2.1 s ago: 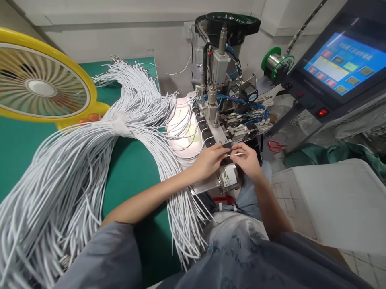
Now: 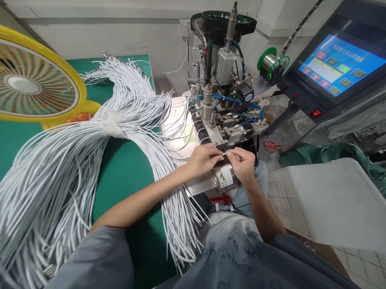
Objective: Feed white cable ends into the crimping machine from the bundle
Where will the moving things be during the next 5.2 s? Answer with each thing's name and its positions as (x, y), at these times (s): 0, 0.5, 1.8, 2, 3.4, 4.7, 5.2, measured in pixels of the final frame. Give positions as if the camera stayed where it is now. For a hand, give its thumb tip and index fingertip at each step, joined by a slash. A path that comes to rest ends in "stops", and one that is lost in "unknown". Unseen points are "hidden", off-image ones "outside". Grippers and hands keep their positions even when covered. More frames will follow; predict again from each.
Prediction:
white cable: (224, 154) (220, 152) (221, 156) (222, 155) (217, 155) (208, 148) (208, 148)
left hand: (222, 155)/(223, 157) (217, 153)/(217, 159) (217, 159)/(218, 159) (215, 160)/(220, 158) (206, 158)/(206, 162) (231, 167)/(234, 171) (227, 167)/(234, 171)
right hand: (227, 151)/(225, 157) (224, 152)/(220, 158) (224, 156)/(225, 158) (224, 155)/(225, 157) (232, 152)/(234, 157) (235, 164)/(234, 169) (236, 165)/(238, 173)

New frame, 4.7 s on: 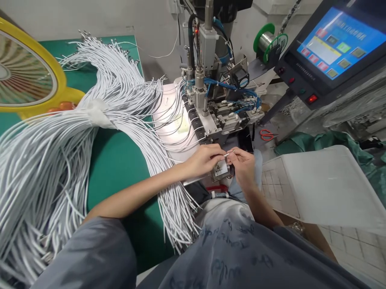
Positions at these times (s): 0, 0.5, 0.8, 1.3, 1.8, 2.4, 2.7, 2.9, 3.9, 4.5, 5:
white cable: (226, 155) (227, 154) (226, 153) (226, 153) (224, 152) (223, 150) (223, 147) (223, 148) (215, 146) stops
left hand: (224, 155)/(228, 160) (221, 156)/(227, 160) (223, 156)/(226, 159) (223, 155)/(226, 158) (219, 154)/(222, 156) (222, 153)/(220, 161) (221, 151)/(223, 155) (221, 151)/(223, 156) (208, 150)/(213, 149) (209, 151)/(213, 149) (204, 151)/(205, 155)
right hand: (228, 153)/(227, 158) (229, 154)/(231, 161) (230, 152)/(227, 158) (228, 150)/(225, 156) (228, 150)/(231, 160) (227, 146)/(225, 142) (228, 145)/(226, 147) (227, 145)/(227, 147) (218, 145)/(219, 147) (217, 142)/(218, 144) (215, 143)/(220, 148)

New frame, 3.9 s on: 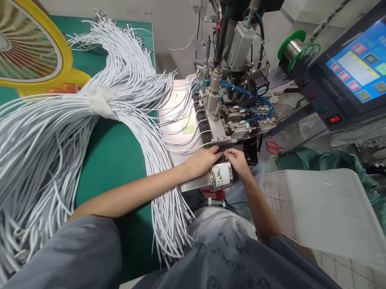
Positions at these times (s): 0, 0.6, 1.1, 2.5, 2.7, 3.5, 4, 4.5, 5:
white cable: (221, 153) (221, 153) (219, 155) hidden (209, 145) stops
white cable: hidden hidden hidden hidden (234, 182) (233, 166) (232, 165) (230, 164) (224, 152)
left hand: (213, 156)/(218, 156) (214, 158)/(217, 156) (208, 157)/(208, 161) (236, 180)/(237, 179) (236, 175)/(238, 167) (230, 165)/(232, 169) (229, 165)/(224, 169) (222, 160)/(222, 163) (216, 156)/(214, 159)
right hand: (224, 153)/(224, 154) (224, 150)/(224, 151) (221, 150)/(225, 156) (214, 185)/(207, 184) (224, 175)/(223, 177) (234, 162)/(231, 164) (234, 161)/(229, 166) (232, 159)/(232, 170) (229, 154)/(225, 154)

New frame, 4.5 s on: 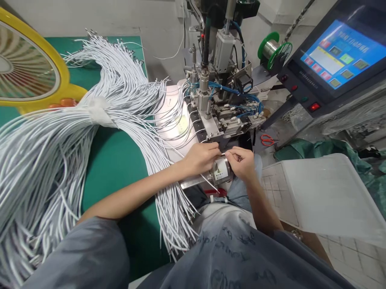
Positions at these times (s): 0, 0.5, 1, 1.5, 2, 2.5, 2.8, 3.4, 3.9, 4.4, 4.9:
white cable: (223, 154) (218, 147) (218, 149) (218, 149) (217, 149) (212, 147) (209, 145) (203, 141) stops
white cable: (213, 187) (213, 187) (213, 187) (213, 187) (213, 187) (213, 187) (210, 181) (227, 156) (226, 153) stops
left hand: (216, 153)/(217, 157) (212, 152)/(211, 155) (210, 152)/(213, 152) (208, 153)/(216, 150) (209, 153)/(216, 150) (200, 152)/(201, 156) (205, 150)/(205, 153) (223, 156)/(223, 161) stops
right hand: (226, 152)/(227, 162) (224, 149)/(220, 149) (220, 148)/(220, 150) (218, 148)/(219, 150) (217, 146)/(219, 149) (229, 146)/(229, 152) (213, 187)/(213, 186) (228, 155)/(228, 156) (228, 153)/(225, 156) stops

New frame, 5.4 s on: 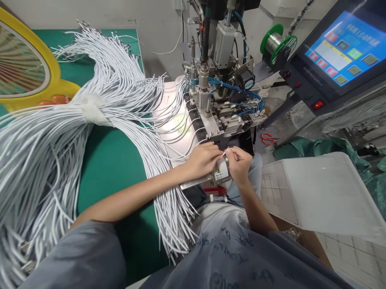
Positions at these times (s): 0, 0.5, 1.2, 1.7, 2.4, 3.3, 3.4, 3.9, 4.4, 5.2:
white cable: (224, 153) (218, 148) (217, 149) (217, 147) (217, 147) (215, 148) (214, 148) hidden hidden (202, 139)
left hand: (222, 154)/(222, 157) (208, 152)/(213, 151) (209, 153)/(215, 150) (209, 154)/(215, 150) (210, 154)/(215, 150) (201, 156)/(202, 159) (202, 157)/(202, 160) (198, 146)/(200, 149) (213, 152)/(210, 156) (221, 153)/(225, 157)
right hand: (228, 149)/(226, 158) (221, 146)/(220, 149) (219, 145)/(220, 149) (222, 148)/(218, 147) (224, 148)/(219, 148) (222, 144)/(223, 150) (220, 144)/(222, 150) (193, 193)/(192, 194) unknown

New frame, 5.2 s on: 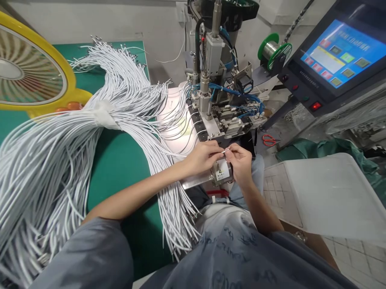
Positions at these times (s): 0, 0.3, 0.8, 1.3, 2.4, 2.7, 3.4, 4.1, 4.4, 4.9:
white cable: (224, 151) (226, 149) (224, 151) (222, 152) (219, 149) (219, 149) (209, 144) (207, 144) stops
white cable: hidden hidden hidden hidden hidden hidden hidden (181, 182) (196, 178) (222, 173)
left hand: (222, 153)/(225, 157) (221, 153)/(225, 157) (214, 151)/(220, 154) (221, 154)/(220, 158) (209, 154)/(217, 151) (209, 154)/(216, 151) (202, 150)/(203, 153) (208, 150)/(204, 156) (232, 172)/(229, 175) (236, 173)/(230, 177)
right hand: (225, 150)/(226, 154) (226, 150)/(225, 152) (226, 150)/(225, 155) (224, 149)/(221, 151) (220, 148)/(221, 151) (219, 146)/(221, 150) (227, 157)/(224, 161) (183, 179)/(182, 184) unknown

